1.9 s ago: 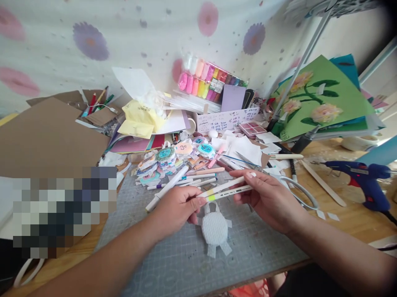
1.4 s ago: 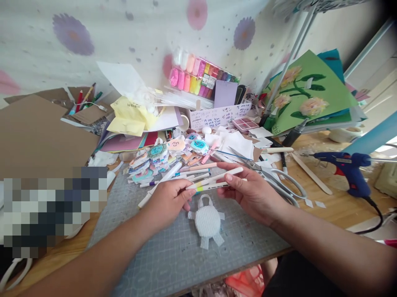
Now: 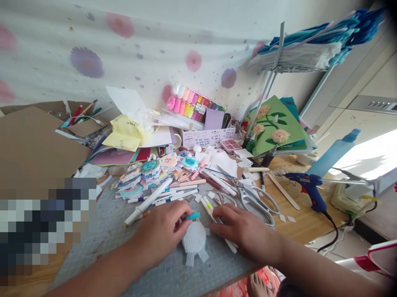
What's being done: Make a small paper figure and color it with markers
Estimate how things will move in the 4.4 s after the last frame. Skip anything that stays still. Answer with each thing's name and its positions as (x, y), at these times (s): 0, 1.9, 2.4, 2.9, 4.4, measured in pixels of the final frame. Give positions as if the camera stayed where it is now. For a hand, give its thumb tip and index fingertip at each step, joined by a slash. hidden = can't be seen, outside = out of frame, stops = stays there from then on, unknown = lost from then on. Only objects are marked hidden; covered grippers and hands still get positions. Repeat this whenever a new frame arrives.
white marker with neon yellow tip: (218, 219) (222, 216) (222, 216) (230, 208) (218, 227)
white marker with pale yellow band: (216, 223) (216, 214) stops
teal-capped marker: (193, 217) hidden (216, 193) hidden (214, 194)
right hand: (223, 232)/(213, 231) (215, 187)/(214, 187) (220, 213)/(217, 214) (235, 210)/(220, 210) (205, 228)/(198, 231)

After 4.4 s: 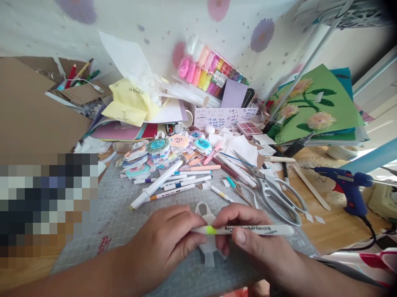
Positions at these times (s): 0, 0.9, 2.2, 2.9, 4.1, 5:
white marker with neon yellow tip: (245, 230) (257, 260) (249, 236) (248, 233) (248, 229) (255, 224)
left hand: (206, 237)/(205, 237) (215, 265)/(200, 268) (201, 250)/(203, 226) stops
right hand: (231, 233)/(217, 230) (228, 256)/(228, 273) (221, 231)/(231, 237) (221, 231)/(231, 235) (223, 224)/(234, 230) (229, 219)/(238, 226)

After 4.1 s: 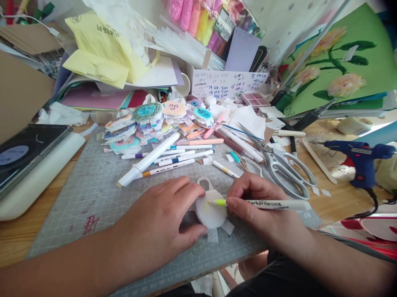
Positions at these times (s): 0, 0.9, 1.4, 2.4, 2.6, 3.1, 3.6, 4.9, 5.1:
white marker with neon yellow tip: (258, 204) (266, 199) (266, 204) (268, 201) (260, 204) (258, 203) (256, 207) (262, 204) (264, 205)
right hand: (228, 199)/(241, 205) (234, 194)/(244, 201) (232, 201)/(243, 207) (233, 199)/(247, 207) (227, 199)/(239, 205) (225, 199)/(238, 206) (224, 200)/(235, 208) (229, 201)/(241, 208) (229, 201)/(241, 210)

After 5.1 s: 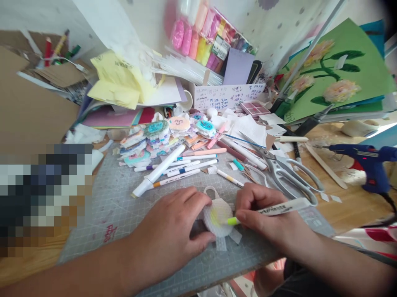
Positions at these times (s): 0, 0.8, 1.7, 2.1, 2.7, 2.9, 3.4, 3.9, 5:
white marker with neon yellow tip: (268, 212) (265, 207) (263, 205) (271, 204) (267, 216) (271, 207) (273, 209) (271, 209) (264, 208)
right hand: (236, 209)/(248, 218) (236, 206)/(246, 213) (234, 201)/(246, 208) (241, 201)/(254, 209) (237, 215)/(253, 220) (241, 205)/(255, 213) (241, 204)/(255, 213) (241, 203)/(253, 212) (238, 202)/(249, 211)

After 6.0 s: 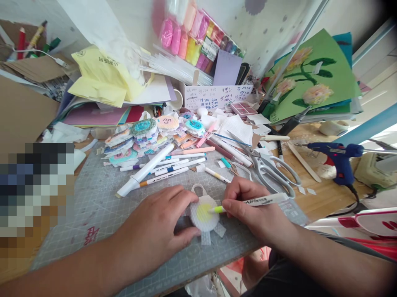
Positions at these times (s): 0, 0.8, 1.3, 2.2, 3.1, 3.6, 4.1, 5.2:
white marker with neon yellow tip: (248, 204) (252, 202) (246, 208) (245, 208) (254, 188) (240, 205) (247, 197) (247, 206)
right hand: (224, 202)/(236, 208) (224, 201)/(236, 209) (219, 206)/(232, 211) (219, 209)/(231, 213) (230, 183)/(239, 193) (213, 207)/(225, 208) (220, 195)/(232, 200) (221, 206)/(234, 210)

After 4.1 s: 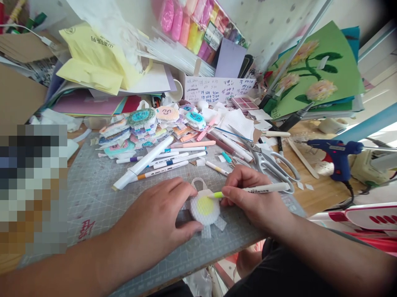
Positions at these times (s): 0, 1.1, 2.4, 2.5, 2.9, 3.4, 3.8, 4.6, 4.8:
white marker with neon yellow tip: (249, 191) (249, 200) (245, 205) (249, 198) (241, 201) (250, 194) (244, 198) stops
right hand: (221, 188)/(233, 194) (222, 200)/(236, 204) (217, 205)/(230, 208) (220, 199)/(234, 203) (212, 200)/(224, 204) (219, 190)/(232, 197) (217, 195)/(230, 201) (215, 201)/(231, 205) (215, 202)/(230, 206)

